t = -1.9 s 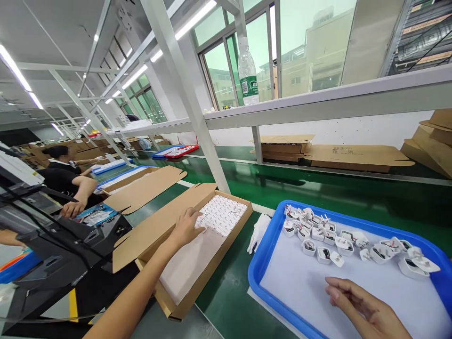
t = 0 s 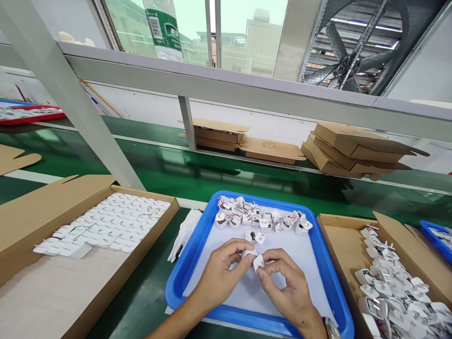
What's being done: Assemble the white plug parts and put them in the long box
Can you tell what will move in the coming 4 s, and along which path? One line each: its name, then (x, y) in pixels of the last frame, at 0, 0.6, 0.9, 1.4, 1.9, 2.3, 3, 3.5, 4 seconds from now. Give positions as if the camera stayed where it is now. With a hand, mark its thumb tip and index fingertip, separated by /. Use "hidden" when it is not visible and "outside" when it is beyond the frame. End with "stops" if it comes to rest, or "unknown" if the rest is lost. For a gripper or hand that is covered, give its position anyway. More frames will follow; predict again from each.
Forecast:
white plug adapter: (254, 259) (253, 261) (255, 265) (254, 264) (253, 265) (254, 269) (252, 273) (252, 272) (249, 269)
left hand: (253, 257)/(257, 252) (255, 260)/(258, 256) (255, 261)/(260, 255) (256, 269)/(261, 252) (252, 272)/(258, 261) (250, 276)/(259, 266) (249, 278)/(258, 269) (251, 274)/(258, 268) (255, 281)/(258, 261)
right hand: (263, 270)/(264, 276) (260, 279)/(259, 266) (261, 274)/(256, 260) (258, 276)/(255, 257) (256, 276)/(253, 258) (257, 278)/(253, 263) (257, 278)/(251, 265) (256, 276)/(255, 259) (259, 261)/(254, 252)

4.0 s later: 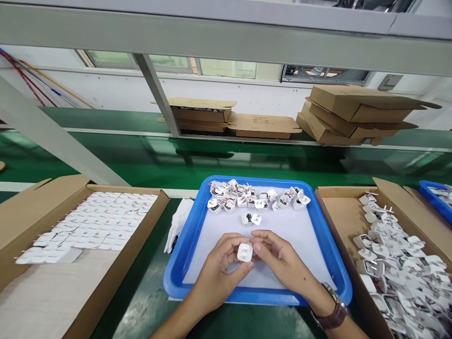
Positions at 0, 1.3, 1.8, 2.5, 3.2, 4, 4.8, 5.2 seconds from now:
white plug adapter: (245, 251) (54, 259) (78, 258) stops
white plug adapter: (251, 219) (251, 219) (251, 219) (249, 248) (241, 246) (246, 250) (247, 250) (247, 253)
left hand: (251, 263)/(253, 244) (65, 257)/(60, 240) (240, 236)/(247, 214) (255, 263)/(251, 244) (244, 248)/(246, 242) (245, 253)/(251, 242) (244, 259)/(251, 249) (244, 260)/(251, 251)

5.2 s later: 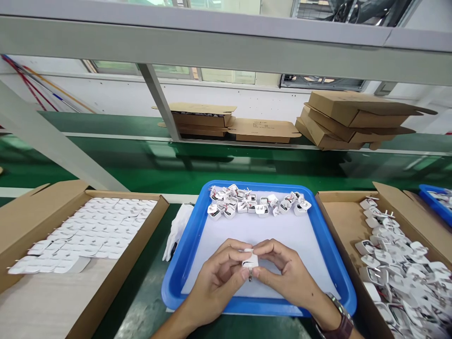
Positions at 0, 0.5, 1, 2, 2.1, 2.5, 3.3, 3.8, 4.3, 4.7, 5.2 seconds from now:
white plug adapter: (250, 262) (250, 262) (248, 259) (74, 254) (55, 268) (77, 268) (90, 266) stops
white plug adapter: (213, 210) (213, 210) (213, 210) (213, 210) (213, 210) (213, 210) (215, 209) (255, 252) (243, 262) (247, 260) (248, 261)
left hand: (247, 268)/(254, 259) (246, 269)/(254, 259) (245, 258)/(252, 249) (90, 261)/(83, 245) (75, 267)/(68, 253) (87, 270)/(82, 261) (219, 219)/(218, 197) (260, 262)/(262, 240) (250, 275)/(257, 248) (251, 270)/(258, 252) (253, 270)/(259, 246)
right hand: (253, 270)/(254, 258) (253, 267)/(251, 261) (253, 264)/(245, 247) (254, 262)/(251, 247) (254, 265)/(250, 248) (254, 265)/(251, 251) (250, 261)/(243, 253) (266, 255)/(258, 237) (254, 274)/(249, 261) (256, 266)/(254, 260) (256, 266)/(252, 260)

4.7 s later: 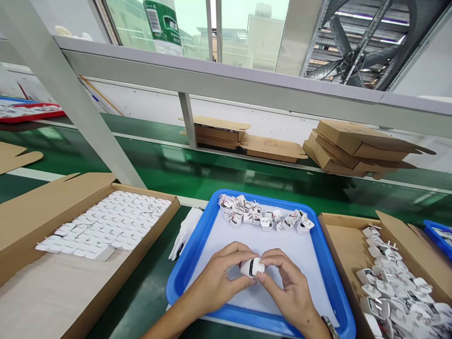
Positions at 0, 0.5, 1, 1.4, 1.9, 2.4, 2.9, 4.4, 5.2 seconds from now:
white plug adapter: (251, 267) (252, 268) (253, 262) (255, 267) (255, 266) (255, 268) (257, 265) (104, 259) (116, 257)
left hand: (254, 278)/(262, 261) (256, 278)/(264, 255) (251, 271)/(258, 262) (252, 275)/(262, 266) (253, 272)/(261, 263) (252, 275)/(260, 267) (255, 270)/(262, 257) (108, 263)/(117, 251) (213, 235)/(219, 219)
right hand: (259, 275)/(258, 267) (259, 274)/(257, 267) (260, 271)/(255, 255) (259, 274)/(254, 258) (260, 273)/(253, 256) (259, 275)/(251, 257) (259, 266)/(254, 256) (255, 269)/(249, 261) (253, 270)/(246, 263)

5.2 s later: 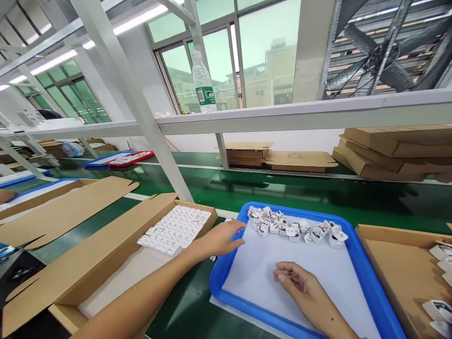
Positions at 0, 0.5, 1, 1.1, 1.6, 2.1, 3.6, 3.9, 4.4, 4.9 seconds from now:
white plug adapter: (263, 229) (258, 229) (282, 262) (281, 261) (276, 266) (276, 258) (275, 269) (276, 268) (274, 272) (276, 273)
left hand: (242, 239)/(247, 226) (260, 231)/(256, 214) (285, 272)/(292, 250) (288, 273)/(294, 262) (284, 274)/(287, 263) (277, 260)/(281, 251) (275, 269)/(282, 259) (273, 269)/(277, 265) (271, 272)/(276, 265) (271, 276)/(278, 266)
right hand: (278, 271)/(272, 267) (279, 271)/(273, 267) (295, 258)/(290, 245) (292, 262)/(289, 247) (284, 269)/(283, 262) (285, 264)/(283, 264) (280, 279)/(274, 267) (282, 268)/(279, 257) (279, 274)/(271, 259) (279, 277)/(272, 259)

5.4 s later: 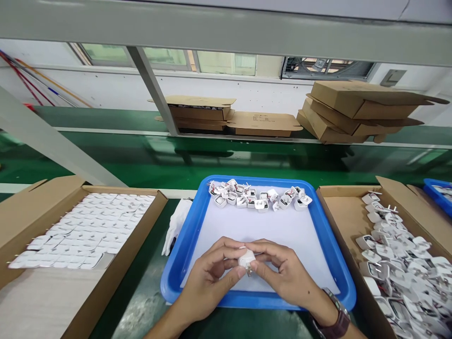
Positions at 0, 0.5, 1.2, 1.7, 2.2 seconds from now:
left hand: (242, 268)/(249, 254) (245, 267)/(250, 258) (245, 259)/(252, 247) unknown

